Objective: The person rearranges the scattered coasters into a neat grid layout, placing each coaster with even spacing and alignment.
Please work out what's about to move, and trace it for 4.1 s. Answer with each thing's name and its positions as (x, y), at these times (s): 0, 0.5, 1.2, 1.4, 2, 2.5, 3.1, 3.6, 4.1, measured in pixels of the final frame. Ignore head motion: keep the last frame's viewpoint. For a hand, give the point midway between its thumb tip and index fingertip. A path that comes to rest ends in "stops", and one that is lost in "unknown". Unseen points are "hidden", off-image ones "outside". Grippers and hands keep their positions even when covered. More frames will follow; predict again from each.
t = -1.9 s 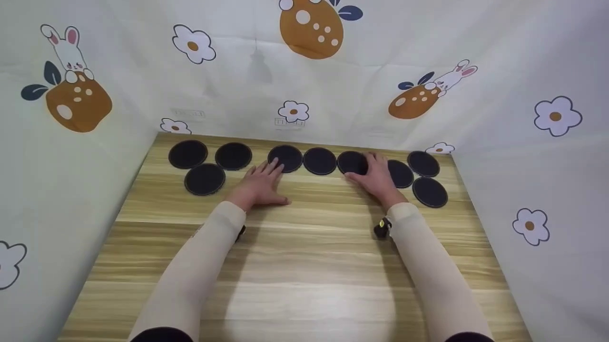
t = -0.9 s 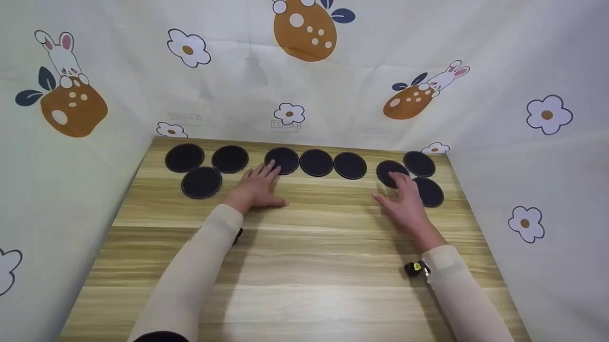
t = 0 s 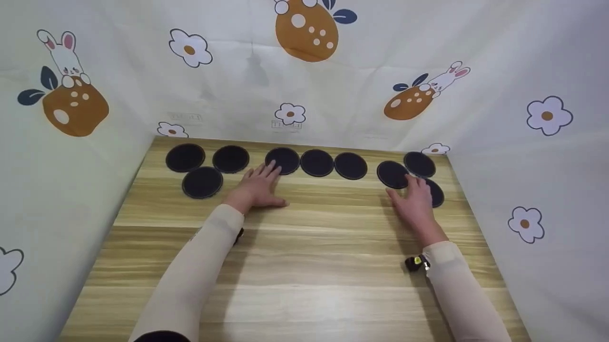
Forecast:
round black coaster: (393, 175) (393, 175) (392, 174) (392, 174) (391, 173) (387, 172) (379, 179) (370, 182) (364, 183)
right hand: (393, 185) (391, 177) (387, 177) (387, 178) (385, 178) (383, 176) (374, 184) (365, 187) (359, 188)

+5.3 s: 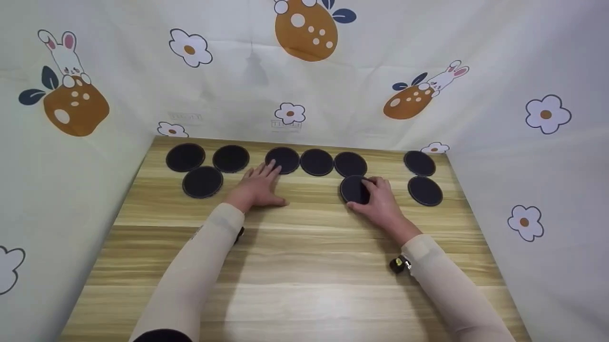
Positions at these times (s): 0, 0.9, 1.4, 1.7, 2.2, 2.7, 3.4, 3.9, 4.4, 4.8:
right hand: (351, 195) (349, 198) (349, 198) (349, 197) (366, 189) (380, 189) (413, 188) (417, 191) stops

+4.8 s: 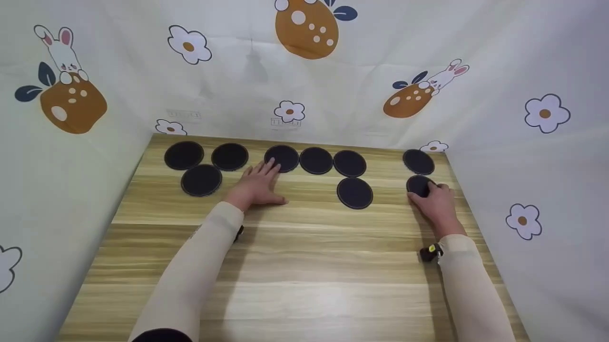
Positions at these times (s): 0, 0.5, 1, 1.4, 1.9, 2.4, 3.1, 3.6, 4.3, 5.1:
round black coaster: (422, 189) (422, 189) (416, 187) (407, 185) (390, 184) (373, 183) (349, 185) (338, 187) (326, 186) (322, 187)
right hand: (417, 191) (417, 191) (412, 190) (403, 187) (385, 186) (367, 186) (343, 188) (332, 190) (319, 190) (316, 190)

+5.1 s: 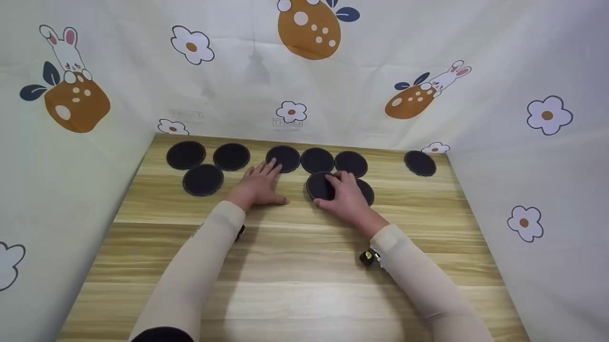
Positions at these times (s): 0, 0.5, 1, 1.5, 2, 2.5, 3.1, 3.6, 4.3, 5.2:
right hand: (317, 191) (315, 193) (314, 194) (314, 194) (312, 193) (312, 194) (324, 191) (342, 191) (349, 188) (355, 184)

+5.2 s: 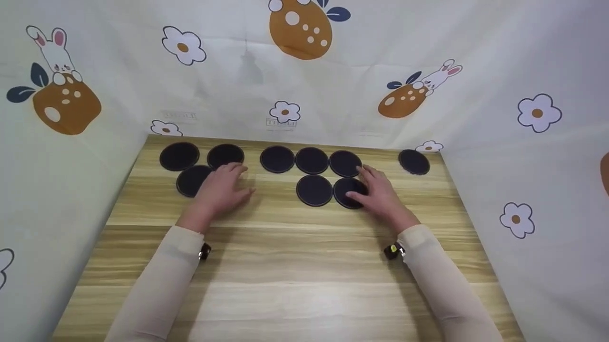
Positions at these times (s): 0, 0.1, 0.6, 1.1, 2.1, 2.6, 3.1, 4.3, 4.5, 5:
round black coaster: (197, 181) (197, 181) (197, 181) (197, 181) (197, 181) (199, 179) (199, 179) (227, 176) (235, 177) (251, 181)
left hand: (247, 180) (246, 181) (239, 183) (228, 182) (193, 178) (198, 182) (198, 184) (225, 180) (232, 182) (250, 185)

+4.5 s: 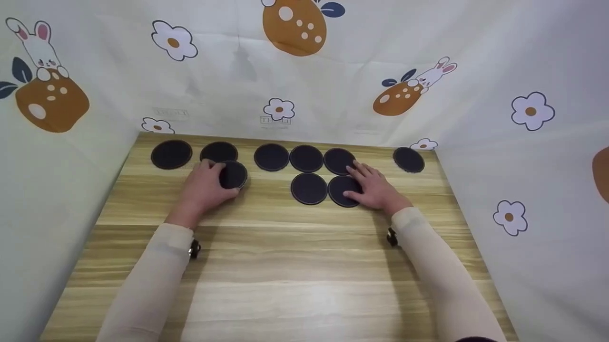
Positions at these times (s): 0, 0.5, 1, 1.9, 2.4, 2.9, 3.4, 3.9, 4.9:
round black coaster: (228, 176) (245, 179) (261, 182) (269, 186) stops
left hand: (226, 180) (244, 183) (258, 187) (269, 190) (270, 191) (270, 190) (270, 190) (266, 184) (239, 170)

